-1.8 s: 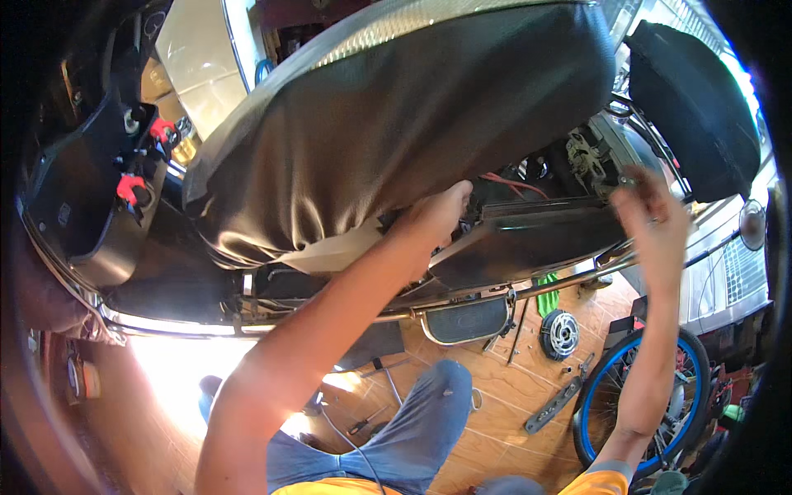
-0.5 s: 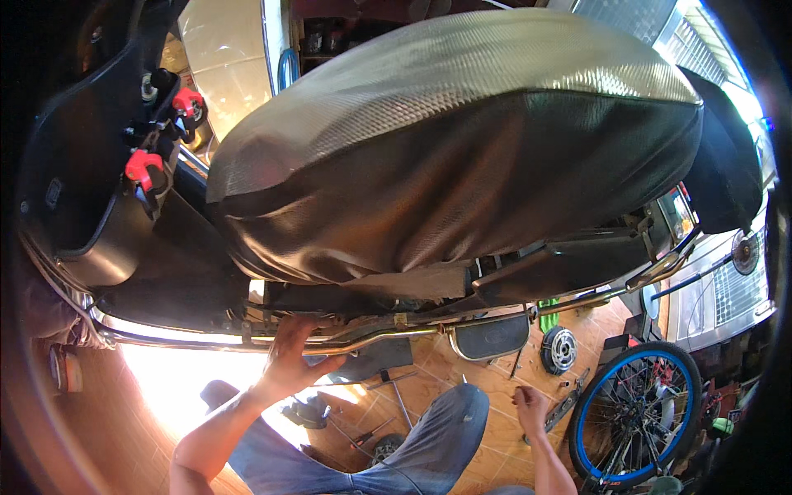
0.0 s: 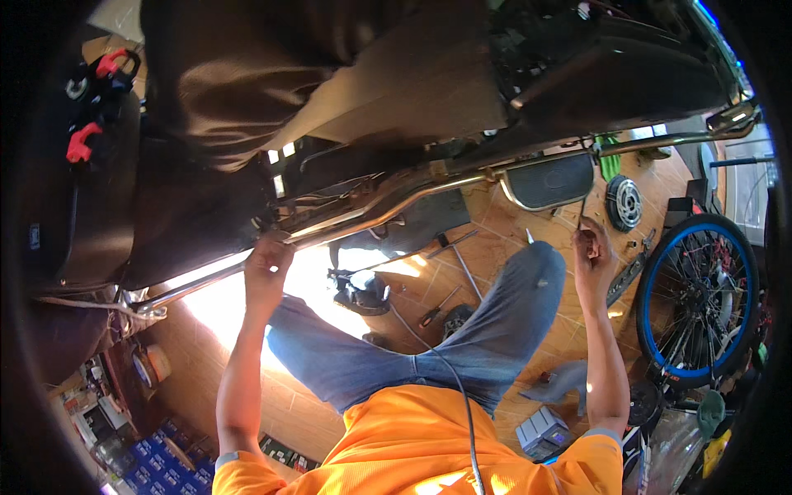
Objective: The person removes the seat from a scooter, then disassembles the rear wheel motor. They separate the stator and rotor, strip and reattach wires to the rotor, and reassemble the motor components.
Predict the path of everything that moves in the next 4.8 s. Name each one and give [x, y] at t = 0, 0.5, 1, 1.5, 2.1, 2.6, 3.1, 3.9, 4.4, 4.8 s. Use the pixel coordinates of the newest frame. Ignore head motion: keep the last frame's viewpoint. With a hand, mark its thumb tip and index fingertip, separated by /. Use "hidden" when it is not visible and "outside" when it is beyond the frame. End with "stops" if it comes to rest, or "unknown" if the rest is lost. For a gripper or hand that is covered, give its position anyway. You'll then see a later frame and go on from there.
black pouch with cord: [363, 292] [368, 294] [363, 297] [393, 318] [400, 366] [402, 371] outside hidden hidden hidden
black plastic panel: [415, 225] [415, 225] [415, 225] [415, 225] [415, 225] [417, 238] [530, 265] hidden hidden hidden
left hand: [292, 252]/[287, 243] [354, 309]/[362, 295] [343, 330]/[345, 314] [359, 351]/[358, 335] [368, 397]/[379, 380] [386, 427]/[389, 413] outside unknown
right hand: [580, 234]/[582, 223] [537, 248]/[539, 241] [443, 298]/[447, 298] [472, 270]/[482, 257] [429, 265]/[421, 277] [380, 272]/[380, 268] [529, 393]/[526, 392] [726, 334]/[719, 334] [729, 312]/[729, 316] unknown

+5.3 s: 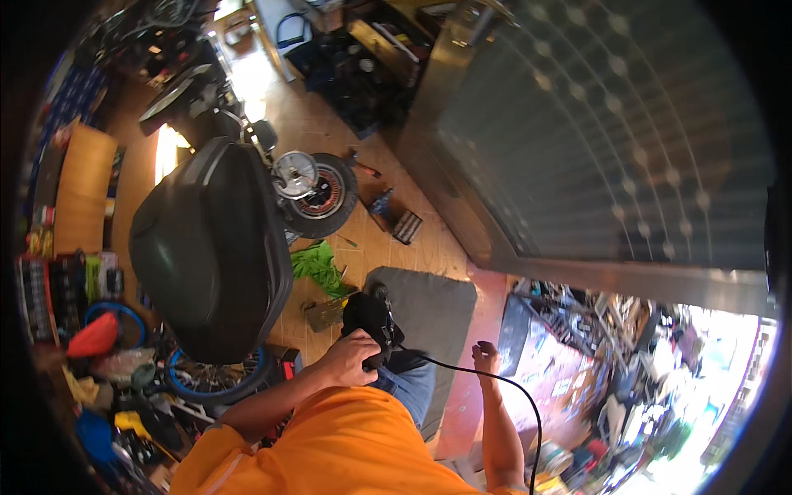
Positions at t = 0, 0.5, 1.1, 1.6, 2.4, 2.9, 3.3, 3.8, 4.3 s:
black pouch with cord: [370, 324] [379, 267] [369, 249] stops
orange motor cable: hidden hidden [307, 180] [307, 180] [307, 180] [307, 180] [307, 180] [277, 167] [278, 159]
wooden block with yellow paint: [328, 314] [328, 314] [328, 314] [329, 335] [332, 361] [328, 333] [323, 299] stops
left hand: [374, 374]/[375, 356] [393, 320]/[389, 306] [380, 275]/[380, 272] [360, 267]/[356, 257] [362, 354]/[358, 355] [339, 316]/[334, 311] [327, 251]/[318, 245] [280, 194]/[286, 192] [278, 171]/[284, 173]
right hand: [475, 346]/[478, 343] [420, 273]/[421, 268] [433, 341]/[434, 338] [390, 212]/[389, 212] [446, 218]/[451, 214] [287, 155]/[283, 135] [287, 155]/[279, 147] [306, 158]/[297, 158] [324, 158]/[314, 157]

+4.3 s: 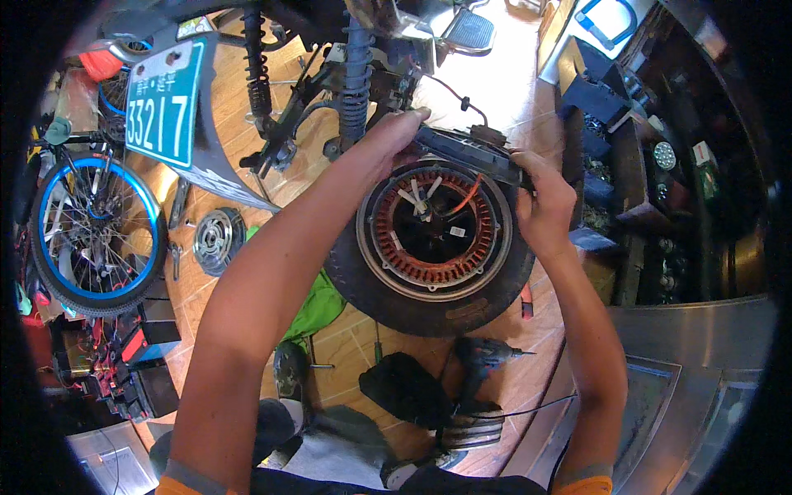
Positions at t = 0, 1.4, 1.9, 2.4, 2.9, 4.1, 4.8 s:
round motor cover: [470, 153] [467, 171] [464, 180] [464, 179] [473, 185] stops
orange motor cable: [450, 92] [446, 118] [419, 125] [428, 148] [396, 151] [392, 195] [398, 275]
left hand: [425, 112]/[429, 130] [414, 81]/[420, 83] [403, 96]/[407, 102] [407, 118]/[405, 121] [409, 164]/[399, 164] [383, 155]/[388, 171] [324, 238]/[330, 242]
right hand: [527, 188]/[518, 160] [487, 210]/[478, 192] [475, 228]/[463, 193] [475, 238]/[465, 194] [382, 97]/[401, 102] [399, 214]/[402, 199] [578, 253]/[574, 249]

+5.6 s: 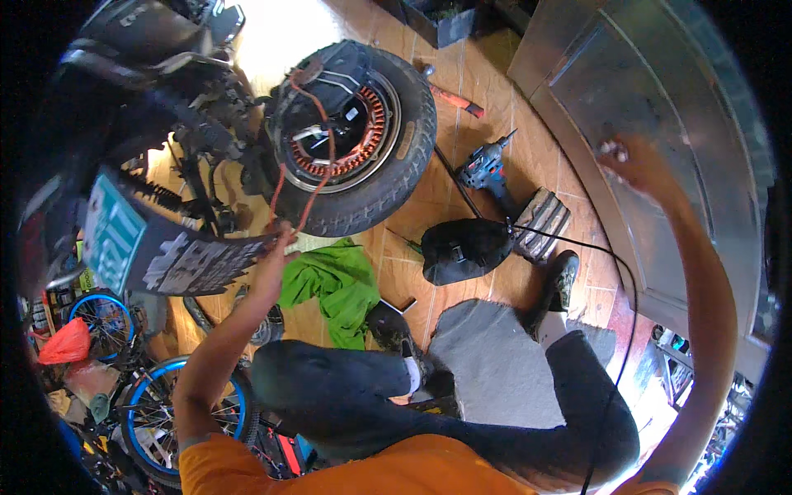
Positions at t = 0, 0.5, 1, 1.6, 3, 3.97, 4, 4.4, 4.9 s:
black pouch with cord: [467, 250] [467, 250] [467, 250] [467, 250] [470, 254] [477, 403] [477, 404] [491, 390] [494, 389]
orange motor cable: [317, 188] [300, 168] stops
blue cordless drill with taped battery: [505, 196] [505, 196] [505, 196] [505, 196] [502, 192] [528, 169] stops
left hand: [280, 227]/[283, 225] [301, 248]/[317, 234] [288, 181]/[285, 162] [264, 200]/[263, 195] [452, 275]/[458, 251] [446, 430]/[466, 424] [447, 430]/[466, 424] [469, 422]/[475, 419] [472, 362]/[484, 357]
right hand: [603, 153]/[608, 143] [625, 284]/[630, 265] [594, 275]/[604, 257] [430, 102]/[455, 109] [484, 202]/[502, 176] [597, 286]/[606, 256] [598, 285]/[608, 255] [562, 319]/[569, 298] [518, 291]/[522, 276]

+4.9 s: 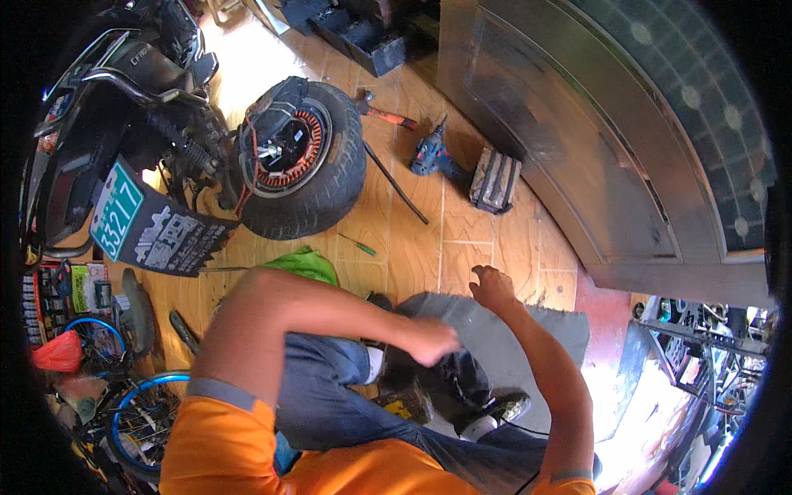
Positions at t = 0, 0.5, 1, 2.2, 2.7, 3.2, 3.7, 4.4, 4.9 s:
round motor cover: [275, 115] [275, 115] [275, 115] [340, 179] [343, 176] [380, 178] stops
scooter wheel with copper motor coils: [297, 158] [297, 158] [297, 158] [354, 223] [361, 227] [385, 222] stops
orange motor cable: [251, 176] [251, 176] [251, 176] [295, 222] [303, 199] hidden hidden hidden hidden
long black rod: [396, 184] [393, 173] [388, 134] stops
small green screwdriver: [360, 245] [326, 263] hidden hidden hidden hidden hidden hidden hidden
wooden block with yellow paint: [402, 406] [402, 406] [402, 406] [402, 406] [402, 406] [402, 406] [402, 406] [366, 386] [365, 375]
left hand: [431, 356]/[444, 350] [358, 284]/[363, 272] [243, 235]/[245, 229] [262, 230]/[270, 221] [267, 230]/[274, 226] [295, 185]/[298, 183] [276, 230]/[281, 213] [367, 403]/[377, 403] [342, 392]/[358, 387]
right hand: [472, 285]/[475, 271] [423, 220]/[426, 219] [395, 219]/[404, 214] [406, 238]/[407, 219] [433, 230]/[433, 223] [625, 422]/[623, 416] outside outside outside

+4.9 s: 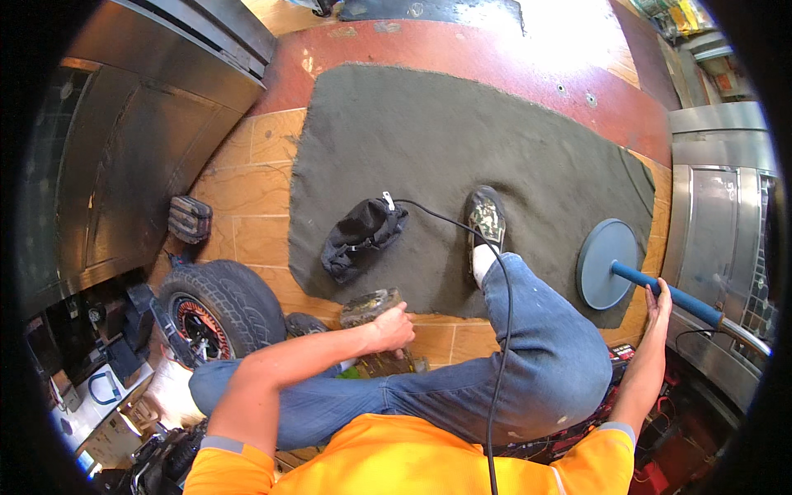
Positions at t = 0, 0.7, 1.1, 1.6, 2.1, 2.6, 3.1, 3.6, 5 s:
round motor cover: [170, 334] [170, 334] [170, 334] [170, 334] [191, 329] [174, 289] [243, 112] [353, 58] [376, 76]
scooter wheel with copper motor coils: [219, 318] [219, 318] [219, 318] [219, 318] [237, 320] [225, 295] [267, 162] [348, 111] [363, 127]
orange motor cable: hidden hidden hidden [267, 347] [263, 365] [226, 351] [285, 204] [351, 155] [316, 161]
left hand: [395, 357]/[395, 338] [402, 348]/[407, 331] [102, 333]/[99, 315] [294, 393]/[306, 386] [272, 393]/[280, 385] [221, 376]/[230, 366] [187, 214]/[205, 195] [256, 134]/[283, 125] [169, 174]/[174, 170]
right hand: [659, 277]/[658, 282] [663, 265]/[652, 265] [553, 109]/[557, 116] [229, 223]/[252, 228] [216, 260]/[218, 264] [216, 225]/[211, 227] [326, 93]/[316, 103] [414, 65]/[398, 76] [530, 139]/[534, 130]

